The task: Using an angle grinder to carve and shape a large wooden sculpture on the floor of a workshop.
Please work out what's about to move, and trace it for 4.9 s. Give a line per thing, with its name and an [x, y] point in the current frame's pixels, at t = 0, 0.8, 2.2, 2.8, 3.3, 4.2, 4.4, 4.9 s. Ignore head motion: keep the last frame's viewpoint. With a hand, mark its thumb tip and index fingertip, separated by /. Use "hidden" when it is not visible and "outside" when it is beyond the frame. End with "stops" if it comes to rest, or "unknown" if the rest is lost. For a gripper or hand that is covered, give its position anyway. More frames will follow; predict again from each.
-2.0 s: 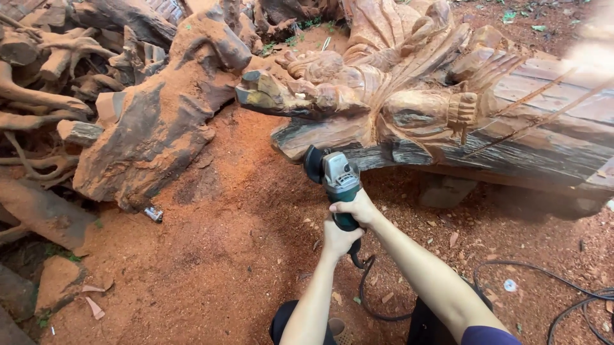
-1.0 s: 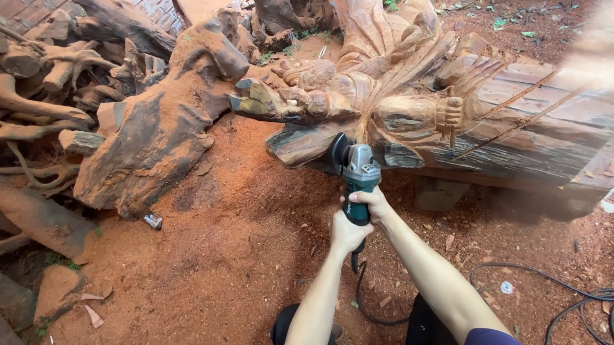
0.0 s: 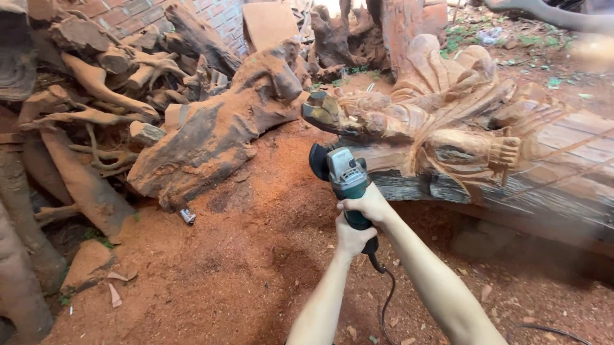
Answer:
green and silver angle grinder: [350, 187] [355, 178] [355, 176] [350, 172] [345, 171] [342, 174] [346, 174] [351, 177]
left hand: [379, 229]/[367, 214] [378, 224]/[364, 207] [379, 223]/[368, 205] [379, 220]/[367, 200] [375, 216]/[363, 196] [378, 219]/[367, 198] [378, 219]/[367, 199] [384, 220]/[373, 203]
right hand: [337, 211]/[343, 194] [337, 205]/[345, 188] [330, 202]/[342, 185] [330, 200]/[338, 180] [325, 198]/[332, 177] [325, 198]/[331, 183] [327, 199]/[334, 181] [335, 200]/[343, 184]

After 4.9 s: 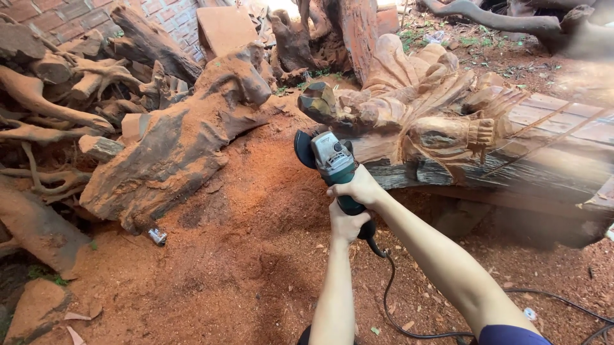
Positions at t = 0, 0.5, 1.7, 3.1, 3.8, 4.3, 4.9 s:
green and silver angle grinder: [338, 172] [340, 173] [355, 171] [348, 219] [352, 212] [371, 206] [377, 205]
left hand: [373, 212]/[361, 196] [373, 214]/[360, 198] [376, 217]/[363, 203] [383, 254]/[368, 244] [378, 251]/[365, 241] [388, 246]/[374, 236] [395, 246]/[381, 236]
right hand: [326, 196]/[331, 179] [329, 197]/[333, 179] [343, 198]/[347, 176] [337, 245]/[340, 230] [342, 232]/[344, 217] [360, 226]/[362, 209] [368, 222]/[371, 204]

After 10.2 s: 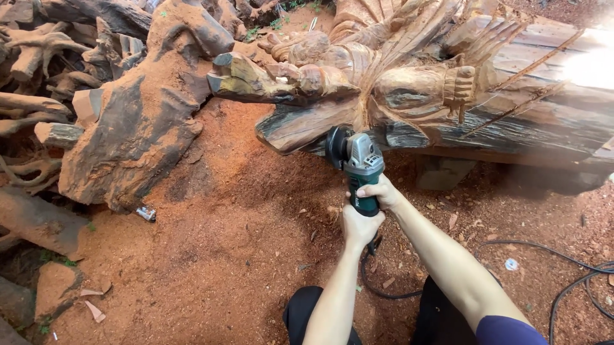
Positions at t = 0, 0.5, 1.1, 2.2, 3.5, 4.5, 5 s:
green and silver angle grinder: [363, 172] [355, 176] [356, 175] [360, 174] [370, 167] [360, 217] [346, 203]
left hand: [379, 214]/[362, 201] [379, 214]/[368, 207] [380, 213]/[367, 205] [382, 216]/[372, 207] [387, 213]/[374, 200] [392, 261]/[373, 237] [384, 245]/[373, 226]
right hand: [353, 198]/[348, 173] [346, 203]/[346, 182] [347, 203]/[344, 179] [352, 201]/[349, 179] [358, 193]/[357, 169] [342, 239]/[351, 230] [332, 223]/[341, 214]

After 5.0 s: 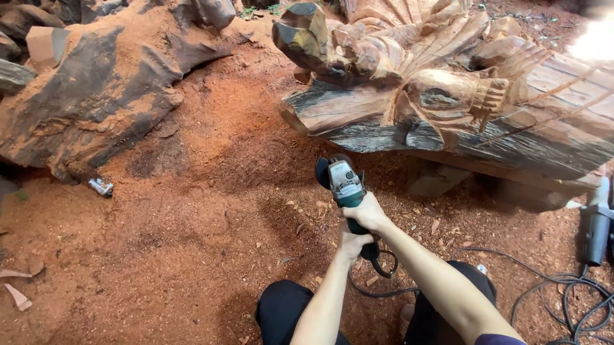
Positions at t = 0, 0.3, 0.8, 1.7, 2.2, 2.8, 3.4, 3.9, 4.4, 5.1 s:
green and silver angle grinder: [348, 195] [349, 190] [350, 190] [360, 187] [349, 185] [351, 182] [360, 184] [346, 184] [348, 182] [354, 189]
left hand: [380, 239]/[370, 221] [380, 235]/[370, 218] [381, 234]/[371, 216] [390, 234]/[380, 216] [388, 229]/[380, 212] [386, 228]/[377, 210] [388, 230]/[379, 213] [382, 228]/[374, 211] [383, 227]/[374, 208] [384, 231]/[373, 215]
right hand: [335, 212]/[343, 205] [335, 206]/[343, 200] [335, 206]/[344, 199] [343, 206]/[355, 201] [336, 204]/[347, 199] [336, 201]/[347, 196] [342, 200]/[353, 197] [334, 202]/[344, 197] [333, 199]/[344, 194] [339, 208]/[347, 198]

